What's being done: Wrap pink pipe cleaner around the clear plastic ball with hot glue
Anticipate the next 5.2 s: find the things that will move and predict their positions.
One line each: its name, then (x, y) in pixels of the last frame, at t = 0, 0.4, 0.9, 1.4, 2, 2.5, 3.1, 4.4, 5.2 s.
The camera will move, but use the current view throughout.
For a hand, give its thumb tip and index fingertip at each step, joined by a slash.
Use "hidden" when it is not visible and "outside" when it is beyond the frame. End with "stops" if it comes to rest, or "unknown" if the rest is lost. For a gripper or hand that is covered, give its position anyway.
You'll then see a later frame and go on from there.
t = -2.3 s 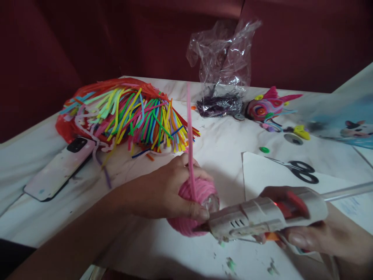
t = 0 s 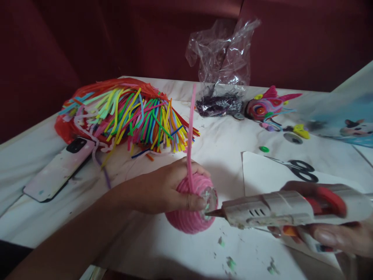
plastic ball wrapped in pink pipe cleaner: (191, 205) (197, 205) (197, 204) (195, 206) (194, 210) (191, 209) (192, 211) (194, 213) (196, 216)
white hot glue gun: (280, 213) (273, 217) (278, 214) (281, 208) (279, 205) (289, 204) (287, 205) (295, 217) (307, 227)
left hand: (215, 207)/(219, 189) (220, 209)/(222, 188) (221, 206)/(216, 183) (222, 209)/(221, 190) (221, 215)/(221, 191) (217, 202)/(215, 189) (216, 208)/(216, 190) (220, 216)/(221, 194) (221, 220)/(224, 198)

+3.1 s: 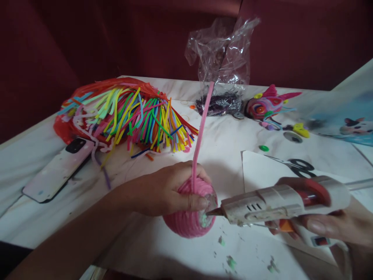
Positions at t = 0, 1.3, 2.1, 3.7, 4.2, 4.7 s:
white hot glue gun: (284, 202) (292, 214) (304, 224) (316, 215) (306, 219) (303, 224)
left hand: (213, 205)/(214, 188) (217, 214)/(219, 193) (218, 218)/(222, 196) (217, 206)/(220, 194) (221, 212)/(224, 196) (222, 214)/(224, 194)
right hand: (307, 226)/(269, 212) (317, 241)/(287, 230) (325, 252)/(287, 207) (322, 238)/(293, 209) (315, 237)/(288, 201) (317, 245)/(290, 207)

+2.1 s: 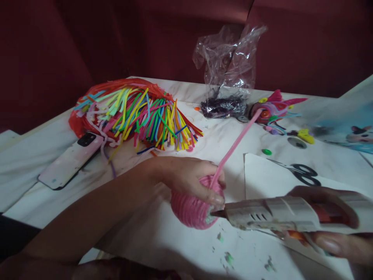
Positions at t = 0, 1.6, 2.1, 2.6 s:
white hot glue gun: (297, 215) (310, 209) (301, 214) (297, 217)
left hand: (219, 206)/(223, 190) (218, 197)/(221, 187) (222, 201)/(225, 189) (222, 203)/(225, 189)
right hand: (314, 239)/(283, 202) (313, 229)/(289, 205) (308, 230)/(286, 199) (309, 235)/(287, 202)

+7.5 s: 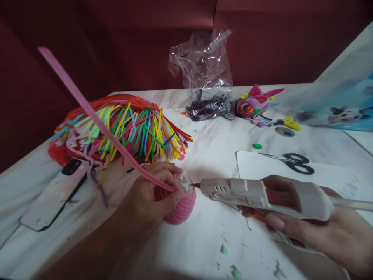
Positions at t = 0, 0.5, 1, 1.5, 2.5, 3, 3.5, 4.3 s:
plastic ball wrapped in pink pipe cleaner: (176, 198) (167, 193) (168, 190) (171, 199) (185, 167) (197, 157) stops
white hot glue gun: hidden (270, 171) (267, 169) (274, 173) (278, 190) (274, 186) (286, 172) (289, 178)
left hand: (177, 190)/(176, 196) (166, 184)/(162, 181) (163, 176)/(167, 165) (161, 181)/(171, 170) (187, 188)/(185, 183) (182, 185)/(181, 187) (198, 231)/(193, 238) (209, 224)/(194, 218)

